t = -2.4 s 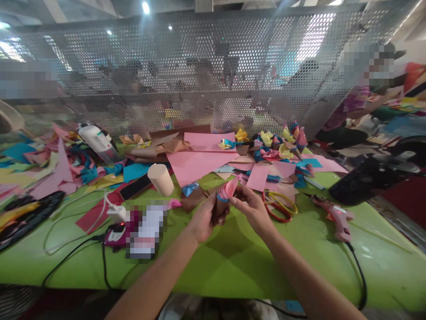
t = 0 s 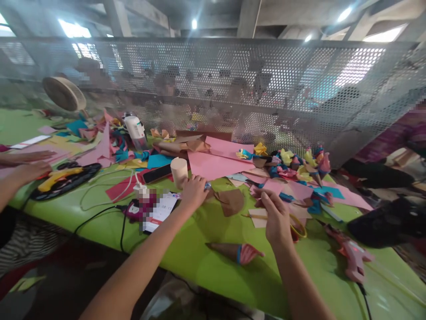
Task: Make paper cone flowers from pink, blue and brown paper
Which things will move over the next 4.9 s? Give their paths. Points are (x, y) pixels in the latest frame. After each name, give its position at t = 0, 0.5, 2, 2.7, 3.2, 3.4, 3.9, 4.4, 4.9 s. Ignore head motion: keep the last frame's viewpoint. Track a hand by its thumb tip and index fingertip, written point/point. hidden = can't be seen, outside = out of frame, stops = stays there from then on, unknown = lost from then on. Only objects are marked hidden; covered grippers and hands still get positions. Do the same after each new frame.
small shiny blue packet: (207, 185) (224, 189) (231, 203) (231, 204) (227, 207) (230, 208) (229, 206) (207, 186) (202, 189)
left hand: (206, 189)/(207, 185) (225, 191)/(225, 190) (230, 204)/(232, 207) (231, 202)/(231, 209) (230, 208)/(232, 210) (232, 208)/(233, 211) (230, 203)/(231, 208) (209, 188)/(211, 181) (231, 201)/(238, 195)
right hand: (261, 193)/(255, 192) (240, 200)/(239, 198) (234, 206)/(234, 210) (235, 207)/(232, 205) (234, 205)/(231, 206) (236, 204)/(234, 207) (237, 203)/(236, 206) (248, 197)/(243, 197) (244, 198)/(236, 199)

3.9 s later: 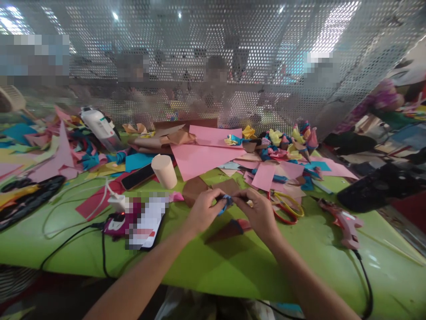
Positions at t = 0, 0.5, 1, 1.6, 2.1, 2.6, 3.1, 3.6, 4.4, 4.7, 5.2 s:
brown paper cone with pink swirl top and blue band: (230, 229) (230, 229) (230, 229) (230, 229) (230, 229) (230, 229) (230, 229) (230, 229) (237, 226) (239, 230) (234, 204)
small shiny blue packet: (226, 203) (198, 183) (193, 186) stops
left hand: (226, 198)/(228, 204) (201, 184)/(202, 177) (227, 196)/(233, 189) (220, 189)/(222, 189) (218, 184)/(213, 189) (219, 185)/(211, 190) (229, 192)/(222, 196) (234, 200)/(232, 203) (240, 226)/(226, 221) (237, 237)/(230, 232) (239, 209)/(227, 199)
right hand: (233, 197)/(233, 200) (244, 189)/(239, 190) (241, 192)/(231, 193) (241, 197)/(227, 190) (245, 192)/(235, 192) (246, 191)/(237, 192) (232, 200)/(233, 197) (233, 205)/(235, 202) (250, 193)/(247, 194) (251, 193)/(248, 195) (251, 192)/(251, 193)

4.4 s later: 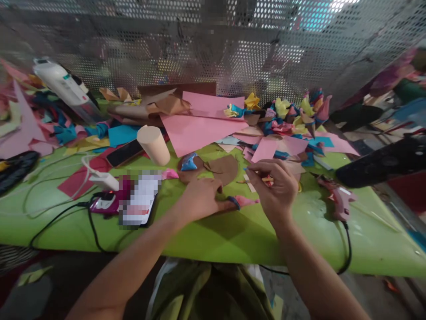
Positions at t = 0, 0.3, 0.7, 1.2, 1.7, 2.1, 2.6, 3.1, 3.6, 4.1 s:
brown paper cone with pink swirl top and blue band: (233, 203) (234, 206) (231, 182) (220, 165) (226, 164) (233, 165) (232, 167) (231, 168) stops
left hand: (236, 203)/(222, 198) (232, 213)/(225, 208) (236, 186)/(223, 177) (227, 175)/(219, 162) (225, 174)/(224, 161) (231, 180)/(232, 166) (235, 179)/(224, 176) (232, 170)/(224, 176) (231, 169)/(224, 176) (229, 169)/(222, 175)
right hand: (250, 170)/(247, 172) (252, 170)/(248, 172) (251, 170)/(251, 170) (246, 172)/(247, 172) (241, 175)/(241, 176) (244, 171)/(243, 174) (240, 174)/(235, 177) (237, 177)/(232, 177) (237, 180)/(228, 177) (235, 179)/(227, 176)

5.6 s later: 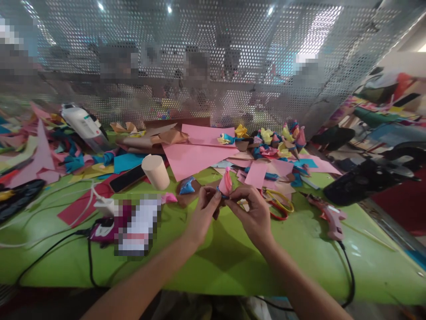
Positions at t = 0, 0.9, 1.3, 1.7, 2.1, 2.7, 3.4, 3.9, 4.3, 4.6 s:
left hand: (221, 191)/(216, 198) (223, 192)/(217, 196) (223, 192)/(219, 197) (222, 191)/(217, 197) (224, 192)/(218, 197) (222, 192)/(219, 196) (225, 196)/(217, 192) (225, 197)/(217, 192) (227, 200)/(218, 192) (227, 202)/(218, 192)
right hand: (227, 200)/(231, 201) (231, 194)/(235, 200) (226, 196)/(231, 199) (228, 196)/(230, 201) (226, 197)/(231, 201) (227, 197)/(233, 199) (231, 193)/(235, 194) (230, 193)/(233, 192) (230, 193)/(230, 190) (230, 194)/(229, 187)

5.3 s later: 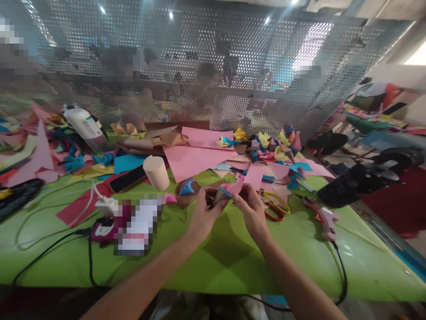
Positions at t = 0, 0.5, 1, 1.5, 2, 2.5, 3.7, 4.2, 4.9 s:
left hand: (227, 199)/(218, 195) (226, 195)/(221, 199) (224, 193)/(221, 201) (228, 197)/(221, 198) (228, 200)/(219, 196) (226, 195)/(220, 198) (221, 192)/(224, 198) stops

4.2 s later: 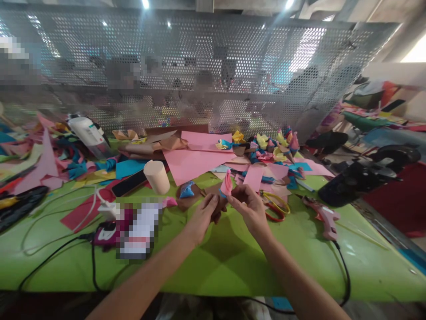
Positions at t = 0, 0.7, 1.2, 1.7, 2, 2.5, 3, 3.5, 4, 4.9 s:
brown paper cone with pink swirl top and blue band: (224, 194) (221, 194) (215, 193) (211, 195) (215, 197) (216, 197) (215, 197) (216, 198) (218, 199) (222, 188)
left hand: (221, 195)/(222, 202) (218, 193)/(221, 199) (212, 186)/(215, 199) (215, 193)/(214, 197) (217, 192)/(214, 206) (219, 189)/(216, 207) (216, 193)/(212, 209) (220, 198)/(216, 215) (219, 196)/(217, 213) (221, 198)/(222, 195)
right hand: (227, 195)/(233, 197) (233, 193)/(237, 196) (234, 192)/(237, 197) (225, 201)/(227, 201) (220, 202)/(225, 204) (222, 202)/(228, 207) (217, 207)/(223, 209) (223, 203)/(226, 211) (222, 204)/(225, 211) (224, 200)/(224, 195)

